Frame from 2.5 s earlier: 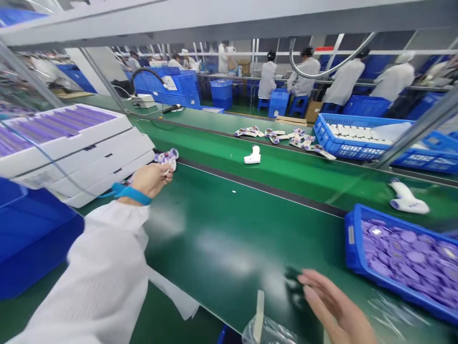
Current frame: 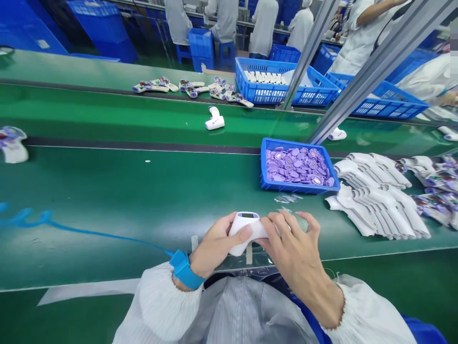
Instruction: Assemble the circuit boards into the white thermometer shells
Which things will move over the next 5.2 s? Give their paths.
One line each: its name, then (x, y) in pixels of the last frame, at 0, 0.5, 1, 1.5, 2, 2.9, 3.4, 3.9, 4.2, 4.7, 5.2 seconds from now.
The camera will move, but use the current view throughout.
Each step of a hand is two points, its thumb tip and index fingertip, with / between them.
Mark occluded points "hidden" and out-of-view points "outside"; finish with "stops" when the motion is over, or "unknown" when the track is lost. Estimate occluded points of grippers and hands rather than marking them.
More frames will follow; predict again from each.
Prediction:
thermometer body with circuit board: (248, 227) (245, 227) (242, 227) (220, 212) (224, 206) (240, 221) (230, 230) (208, 236) (196, 220) (213, 118) (213, 118)
thermometer body with circuit board: (12, 142) (12, 142) (12, 142) (12, 142) (12, 142) (12, 142) (12, 142) (12, 142) (12, 142) (12, 142) (97, 171)
purple cap: hidden hidden hidden hidden (276, 169) (255, 220) (242, 219) (233, 218) (228, 217) hidden hidden
left hand: (252, 223)/(254, 221) (244, 239)/(249, 238) (251, 238)/(243, 230) (210, 220)/(213, 212) (232, 211)/(228, 211) (241, 222)/(243, 216) (222, 200)/(214, 222) (200, 191)/(201, 214) (185, 188)/(174, 202) (59, 132)/(42, 134) unknown
right hand: (261, 233)/(262, 222) (223, 205)/(235, 225) (241, 197)/(241, 222) (273, 163)/(271, 162) (275, 167)/(269, 169) (246, 219)/(239, 214) (228, 236)/(225, 228) (207, 239)/(209, 240) (221, 221)/(223, 210) unknown

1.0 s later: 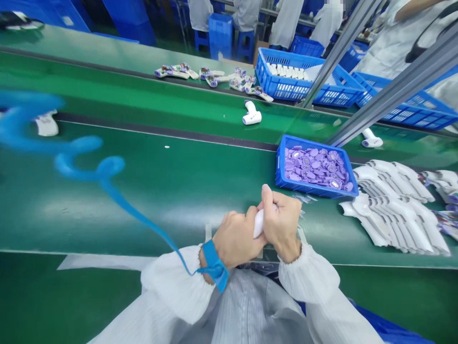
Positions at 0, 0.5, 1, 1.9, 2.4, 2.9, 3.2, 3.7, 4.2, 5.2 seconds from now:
thermometer body with circuit board: (259, 223) (236, 206) (244, 200) (259, 216) (247, 224) (224, 227) (213, 210) (228, 113) stops
thermometer body with circuit board: (45, 122) (45, 122) (45, 122) (45, 122) (45, 122) (45, 122) (45, 122) (45, 122) (119, 157) (254, 219)
purple cap: hidden hidden (298, 169) (275, 217) (260, 215) (249, 213) (243, 212) hidden hidden hidden
left hand: (265, 235)/(257, 226) (227, 212)/(230, 205) (252, 206)/(247, 205) (260, 217)/(261, 212) (240, 194)/(231, 215) (220, 183)/(218, 206) (205, 179)/(193, 191) (93, 112)/(78, 112) unknown
right hand: (262, 193)/(259, 218) (290, 164)/(288, 162) (298, 168)/(291, 169) (267, 215)/(260, 209) (246, 229)/(242, 222) (224, 230)/(223, 231) (238, 215)/(239, 204) unknown

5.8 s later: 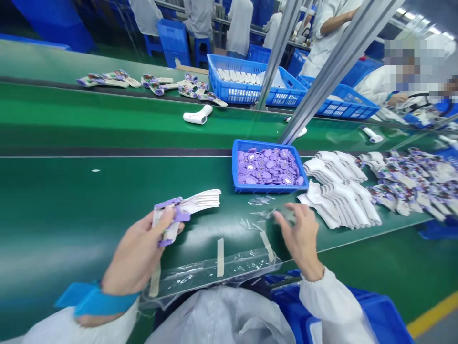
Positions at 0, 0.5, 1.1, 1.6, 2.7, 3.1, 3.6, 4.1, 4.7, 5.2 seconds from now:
thermometer body with circuit board: (180, 211) (216, 220) (224, 228) (223, 232) (224, 230) (216, 217) (197, 235) (208, 236) (217, 218) (218, 226)
white thermometer shell half: (315, 204) (348, 191) (192, 253) hidden hidden hidden hidden hidden hidden hidden
purple cap: hidden hidden hidden hidden hidden hidden hidden hidden (218, 214) (222, 226)
left hand: (180, 206)/(183, 208) (205, 213)/(211, 213) (222, 244)/(223, 227) (223, 250)/(214, 237) (201, 255)/(200, 245) (199, 227)/(195, 223) (194, 227)/(194, 233) (206, 227)/(205, 235) (210, 229)/(207, 212) (210, 233)/(215, 218)
right hand: (283, 210)/(289, 206) (337, 204)/(344, 200) (233, 241)/(225, 223) (212, 227)/(216, 229) (221, 202)/(217, 218) (250, 169)/(247, 167) (241, 169)/(240, 166) (244, 165)/(241, 164) (225, 208)/(220, 206) (211, 227)/(205, 214)

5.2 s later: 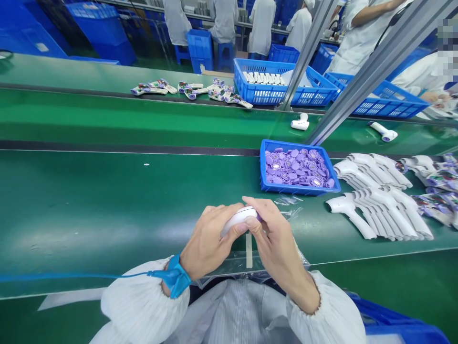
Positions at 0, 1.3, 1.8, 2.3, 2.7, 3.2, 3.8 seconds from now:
thermometer body with circuit board: (240, 221) (210, 224) (192, 119) stops
thermometer body with circuit board: hidden outside outside (46, 183) (232, 235) (256, 237) (208, 217)
purple cap: (259, 217) (235, 221) hidden hidden hidden hidden hidden
left hand: (246, 222)/(249, 210) (196, 188)/(185, 200) unknown
right hand: (249, 216)/(243, 205) (231, 222)/(231, 216) unknown

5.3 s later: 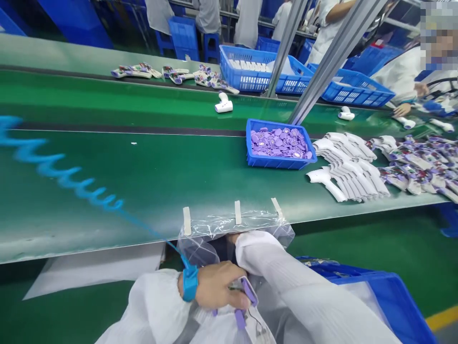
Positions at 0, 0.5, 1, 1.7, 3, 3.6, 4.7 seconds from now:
thermometer body with circuit board: (248, 308) (245, 248) (242, 202) (242, 207) (221, 192) (207, 194) (224, 197)
white thermometer shell half: (326, 181) (326, 181) (321, 185) (240, 201) hidden hidden hidden
purple cap: hidden hidden hidden hidden hidden (262, 140) (257, 181)

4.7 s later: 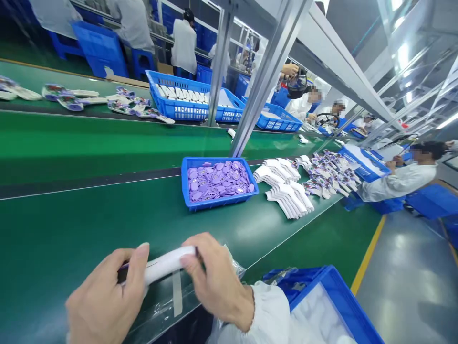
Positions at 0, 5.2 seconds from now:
thermometer body with circuit board: (163, 266) (268, 132)
left hand: (151, 248)/(146, 260) (307, 161)/(302, 158)
right hand: (182, 259)/(178, 252) (324, 174)/(327, 174)

